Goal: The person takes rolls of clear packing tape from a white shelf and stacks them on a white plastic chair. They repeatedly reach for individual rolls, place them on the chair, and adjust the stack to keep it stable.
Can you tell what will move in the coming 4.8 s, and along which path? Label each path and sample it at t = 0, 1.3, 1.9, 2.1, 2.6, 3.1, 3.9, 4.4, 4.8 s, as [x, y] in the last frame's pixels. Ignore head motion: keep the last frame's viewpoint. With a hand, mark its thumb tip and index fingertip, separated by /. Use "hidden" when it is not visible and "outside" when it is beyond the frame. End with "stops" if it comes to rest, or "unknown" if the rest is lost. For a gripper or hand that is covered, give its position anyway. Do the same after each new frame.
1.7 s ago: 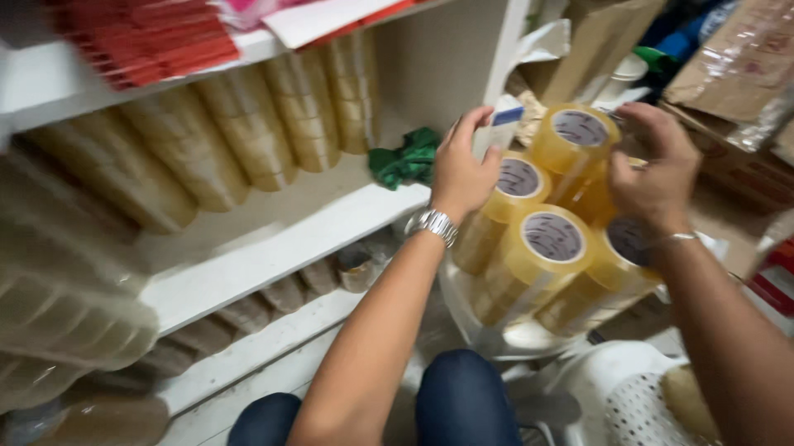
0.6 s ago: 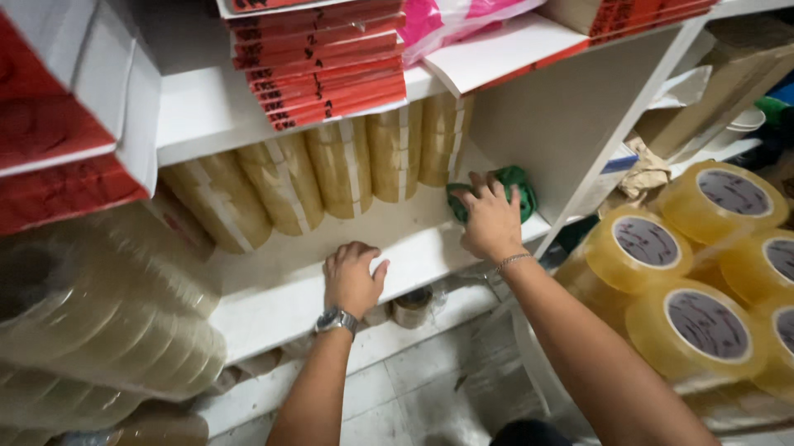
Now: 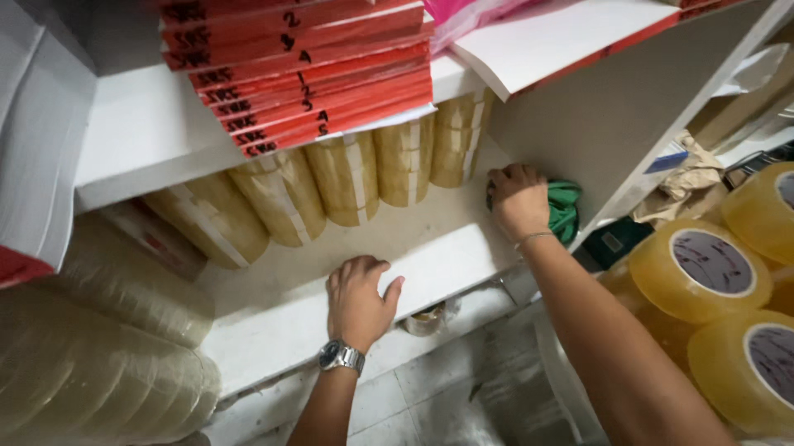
clear packing tape roll: hidden [463, 116] [455, 120] [439, 135] [383, 169] [375, 177] [432, 192] [663, 203] [776, 228]
clear packing tape roll: hidden [460, 141] [449, 160] [436, 177] [386, 219] stops
clear packing tape roll: hidden [455, 158] [446, 186] [432, 207] [388, 252] stops
stack of clear tape rolls: [454, 161] [451, 176] [439, 220] [428, 243] [392, 286] stops
left hand: [401, 280]/[387, 267] [395, 280]/[385, 268] [392, 275]/[376, 252] [388, 275]/[352, 241] [385, 280]/[334, 231] [358, 253]/[311, 204] [403, 252]/[355, 194] [611, 271]/[566, 197] [701, 282]/[675, 211]
right hand: [492, 188]/[492, 178] [428, 178]/[480, 148] [419, 251]/[473, 205] [406, 279]/[461, 229] [369, 322]/[426, 261] [433, 245]/[454, 179] [474, 239]/[492, 160] [706, 256]/[736, 179] outside

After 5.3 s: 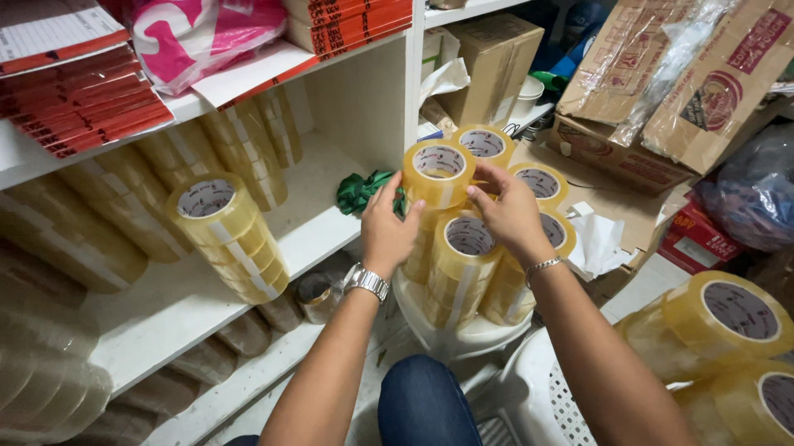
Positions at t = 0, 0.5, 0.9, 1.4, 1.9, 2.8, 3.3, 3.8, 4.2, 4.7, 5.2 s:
clear packing tape roll: [211, 207] [211, 207] [211, 207] [211, 207] [211, 207] [211, 207] [211, 207] [208, 209] [205, 206] [239, 193] [364, 159]
left hand: [421, 206]/[400, 171] [421, 207]/[400, 174] [424, 209]/[402, 178] [425, 208]/[401, 178] [423, 210]/[400, 180] [334, 235]/[304, 199] [198, 246]/[156, 222] [213, 240]/[164, 212] [211, 237]/[163, 209] [241, 231]/[197, 192] [353, 202]/[318, 154]
right hand: [465, 190]/[468, 164] [466, 192]/[472, 165] [472, 194]/[473, 166] [467, 197]/[473, 160] [470, 197]/[467, 168] [372, 188]/[364, 146] [266, 239]/[260, 188] [238, 231]/[242, 175] [232, 223]/[236, 173] [280, 214]/[263, 175] [387, 191]/[408, 127]

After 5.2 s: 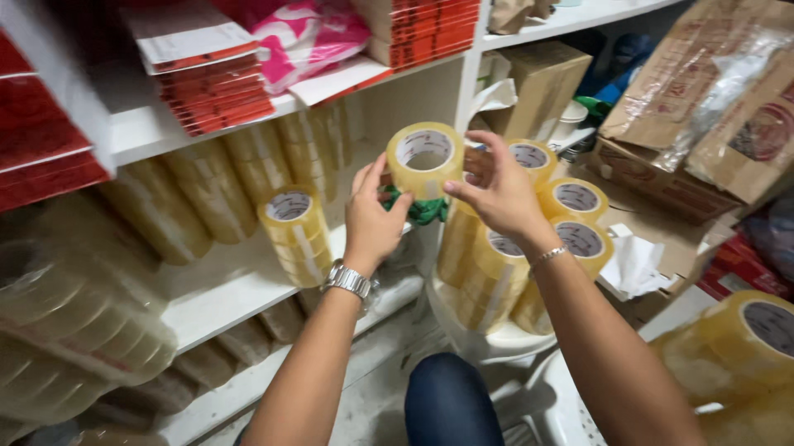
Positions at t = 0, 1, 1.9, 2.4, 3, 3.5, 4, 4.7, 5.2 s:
clear packing tape roll: [426, 159] [597, 158] [590, 181] [586, 183] stops
left hand: [409, 197]/[384, 153] [569, 184]/[552, 154] [563, 216]/[552, 179] [568, 214]/[552, 177] [568, 213]/[552, 173] [550, 184]/[545, 132] [400, 187]/[392, 143] [293, 238]/[249, 200] [296, 242]/[261, 217]
right hand: [442, 189]/[466, 135] [609, 181]/[634, 155] [615, 187]/[629, 183] [606, 187]/[618, 185] [601, 184]/[619, 175] [600, 180]/[618, 162] [515, 160]/[532, 134] [337, 223]/[336, 173] [317, 229]/[317, 195]

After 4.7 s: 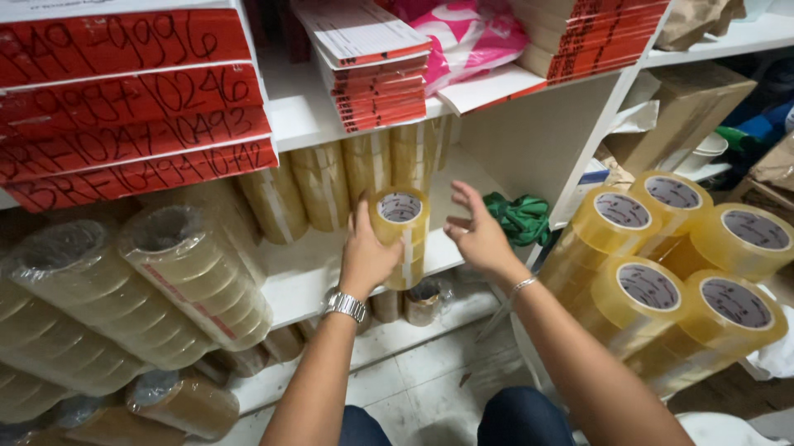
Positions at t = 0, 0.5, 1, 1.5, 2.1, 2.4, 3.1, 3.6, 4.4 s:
clear packing tape roll: [401, 216] [401, 216] [404, 211] [442, 206] [558, 203] [635, 215] [750, 267] [747, 283] [744, 287]
left hand: [403, 240]/[365, 195] [400, 244]/[368, 213] [403, 240]/[369, 209] [443, 240]/[408, 195] [559, 247]/[527, 191] [632, 263]/[605, 197] [720, 302]/[706, 241] [726, 313]/[710, 256] [729, 314]/[709, 261]
right hand: [448, 232]/[455, 180] [423, 234]/[426, 199] [428, 230]/[432, 193] [471, 231]/[477, 192] [595, 244]/[624, 199] [671, 263]/[707, 218] [793, 316]/outside [788, 328]/outside [778, 328]/outside

